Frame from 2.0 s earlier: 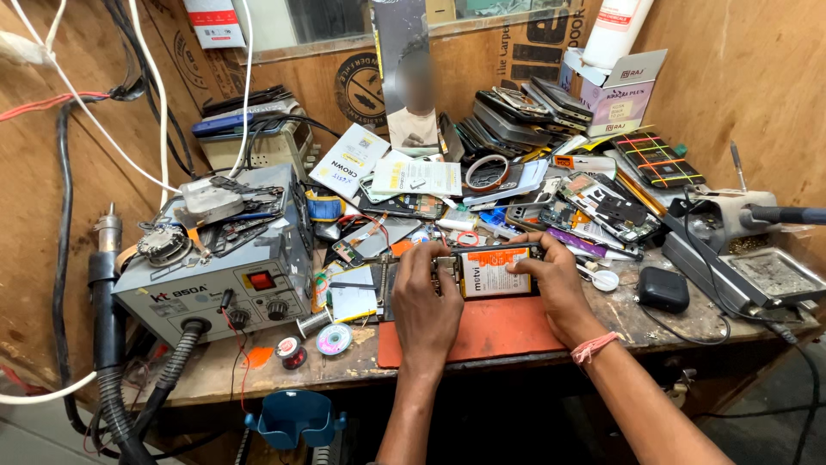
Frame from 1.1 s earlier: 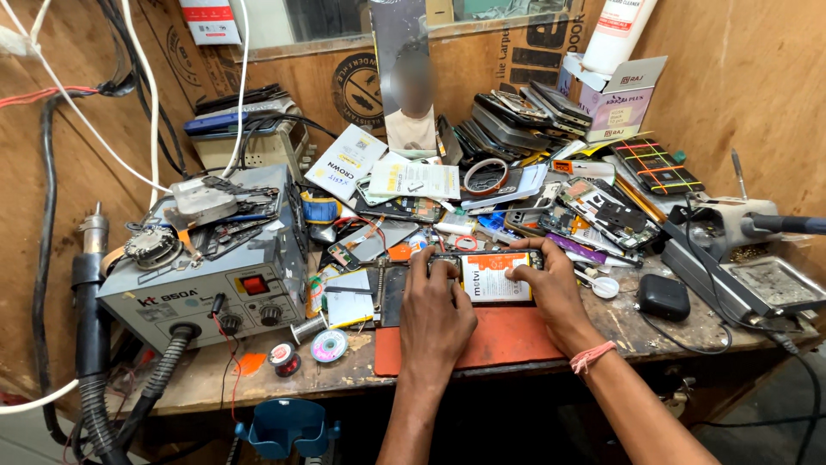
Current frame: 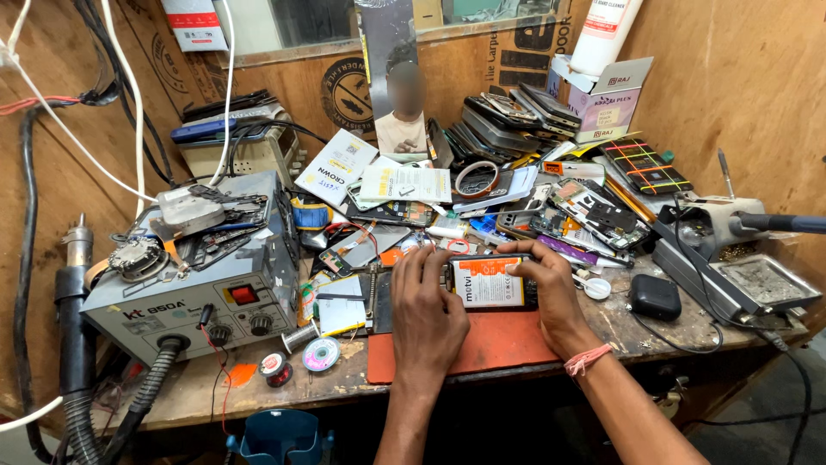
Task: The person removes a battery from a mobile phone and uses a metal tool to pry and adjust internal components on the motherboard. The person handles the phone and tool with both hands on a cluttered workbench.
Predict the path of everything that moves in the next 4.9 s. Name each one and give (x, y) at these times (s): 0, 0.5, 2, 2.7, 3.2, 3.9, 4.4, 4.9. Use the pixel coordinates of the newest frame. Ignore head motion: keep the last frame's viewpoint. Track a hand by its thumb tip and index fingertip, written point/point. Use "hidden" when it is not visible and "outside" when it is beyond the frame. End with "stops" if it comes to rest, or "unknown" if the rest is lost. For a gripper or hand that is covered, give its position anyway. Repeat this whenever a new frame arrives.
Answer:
orange and white phone battery: (489, 283) (490, 278) (486, 283) (482, 286) (481, 285) (482, 283) (479, 278) (479, 269)
left hand: (439, 290)/(445, 251) (456, 286)/(448, 243) (456, 284)/(461, 273) (456, 285)/(458, 254) (454, 285)/(457, 259) (466, 279)/(460, 264) (467, 275)/(460, 261) (470, 274)/(460, 250)
right hand: (513, 270)/(501, 253) (492, 277)/(496, 251) (484, 285)/(492, 259) (480, 295)/(486, 261) (478, 294)/(484, 261) (479, 293)/(485, 259) (517, 248)/(492, 252) (512, 262)/(497, 255)

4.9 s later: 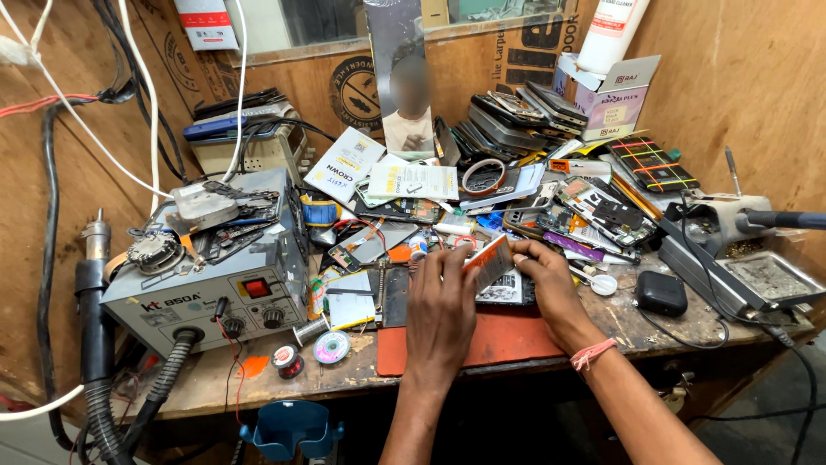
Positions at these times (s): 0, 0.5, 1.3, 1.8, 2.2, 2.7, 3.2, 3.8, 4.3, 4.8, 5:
orange and white phone battery: (485, 264) (470, 272) (357, 255) (347, 270) (351, 276) stops
left hand: (476, 270)/(466, 246) (465, 272)/(464, 260) (371, 268)/(354, 251) (401, 270)/(350, 258) (394, 275)/(364, 257) (450, 277)/(435, 250) (452, 284)/(445, 277) (456, 286)/(449, 276) (458, 285)/(454, 278) (458, 281)/(454, 270) (456, 283)/(455, 271)
right hand: (517, 258)/(502, 252) (517, 255)/(501, 251) (524, 251)/(509, 244) (525, 253)/(510, 245) (525, 253)/(511, 246) (525, 250)/(509, 240) (502, 273)/(501, 255) (505, 273)/(502, 255) (511, 269)/(504, 254) stops

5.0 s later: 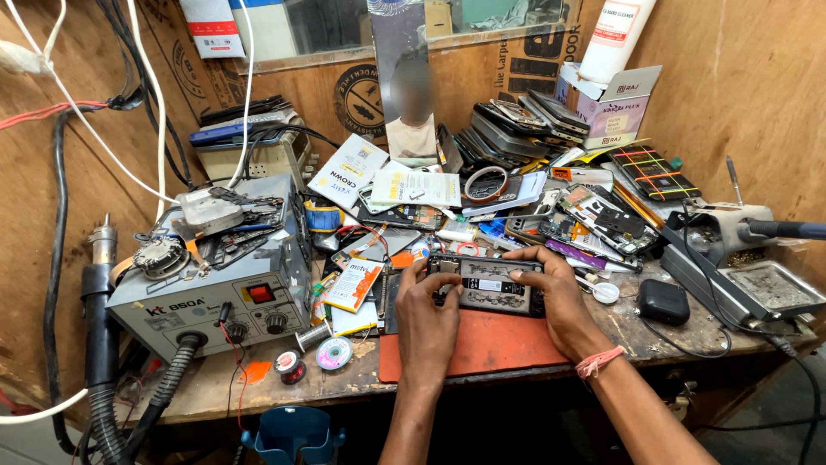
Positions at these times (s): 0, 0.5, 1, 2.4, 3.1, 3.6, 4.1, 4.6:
opened black smartphone: (485, 285) (485, 285) (486, 286) (486, 309) (482, 302) (478, 290) stops
left hand: (458, 289)/(458, 278) (456, 289)/(453, 281) (459, 289)/(450, 277) (465, 283)/(446, 250) (475, 293)/(468, 271) (459, 289)/(446, 249) (464, 290)/(447, 263) (462, 290)/(446, 260)
right hand: (514, 274)/(508, 260) (513, 275)/(507, 261) (535, 244)/(507, 255) (515, 270)/(505, 253) (519, 295)/(506, 245) (517, 284)/(517, 240) (539, 276)/(522, 251) (549, 260)/(537, 270)

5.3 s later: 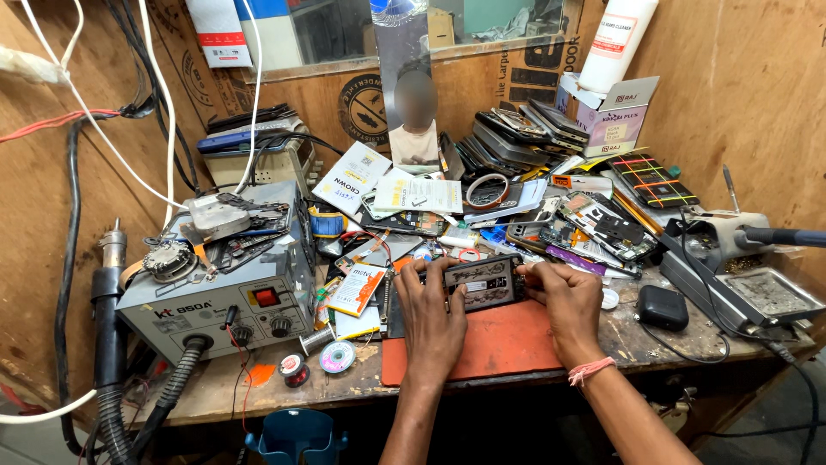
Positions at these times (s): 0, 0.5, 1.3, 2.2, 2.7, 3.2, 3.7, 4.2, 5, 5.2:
left hand: (463, 290)/(451, 266) (463, 290)/(452, 265) (463, 291)/(453, 266) (463, 292)/(452, 268) (461, 291)/(451, 266) (465, 295)/(455, 266) (453, 283)/(433, 259) (434, 284)/(433, 259) (453, 285)/(438, 264) (448, 284)/(432, 263)
right hand: (538, 264)/(524, 266) (533, 266)/(522, 265) (534, 266)/(521, 265) (529, 271)/(526, 262) (520, 275)/(524, 260) (514, 277)/(519, 256) (515, 277)/(520, 259) (512, 276)/(518, 255) (585, 258)/(580, 248) (583, 258)/(578, 250)

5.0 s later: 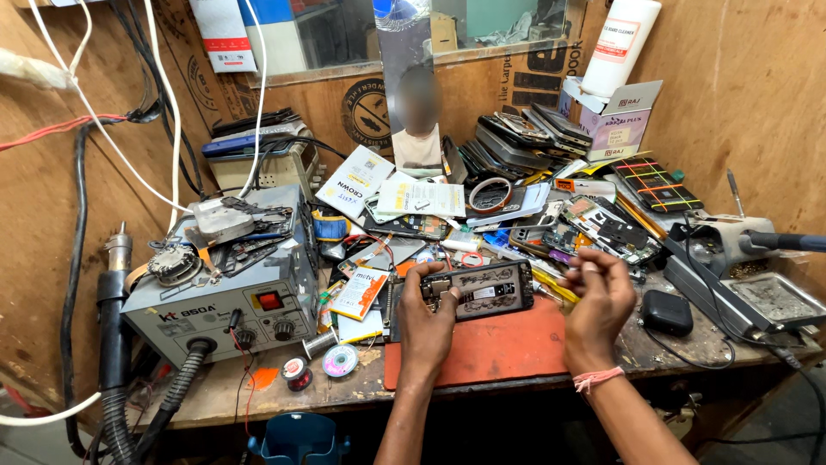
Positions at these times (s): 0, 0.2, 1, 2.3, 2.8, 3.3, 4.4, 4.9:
thin metal pry tool: hidden hidden hidden (569, 257) (479, 287) (468, 291) stops
right hand: (588, 264)/(582, 253) (585, 264)/(580, 256) (552, 285)/(554, 269) (572, 268)/(579, 263) (481, 294)/(479, 282) (473, 298)/(472, 288) stops

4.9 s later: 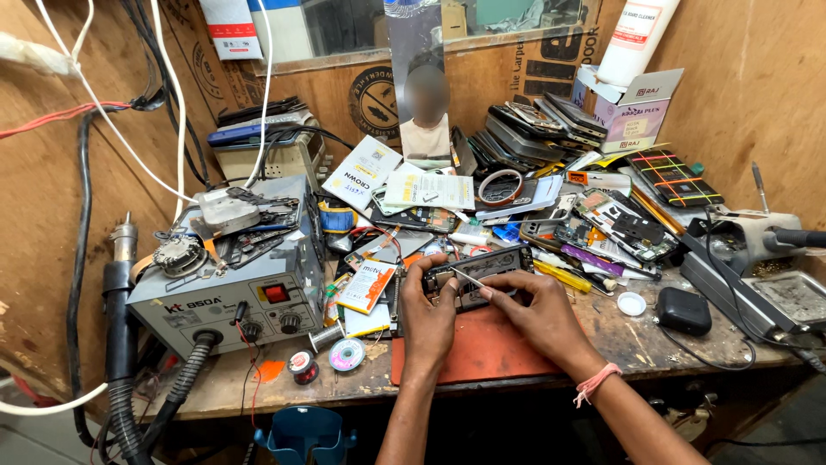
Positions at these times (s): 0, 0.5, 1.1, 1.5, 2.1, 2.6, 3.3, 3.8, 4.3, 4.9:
right hand: (485, 295)/(485, 285) (483, 292)/(480, 283) (487, 294)/(482, 284) (485, 291)/(479, 285) (479, 293)/(477, 283) (480, 293)/(480, 283) (484, 283)/(474, 292) (476, 289)/(474, 282) (484, 283)/(473, 293) (475, 292)/(469, 276)

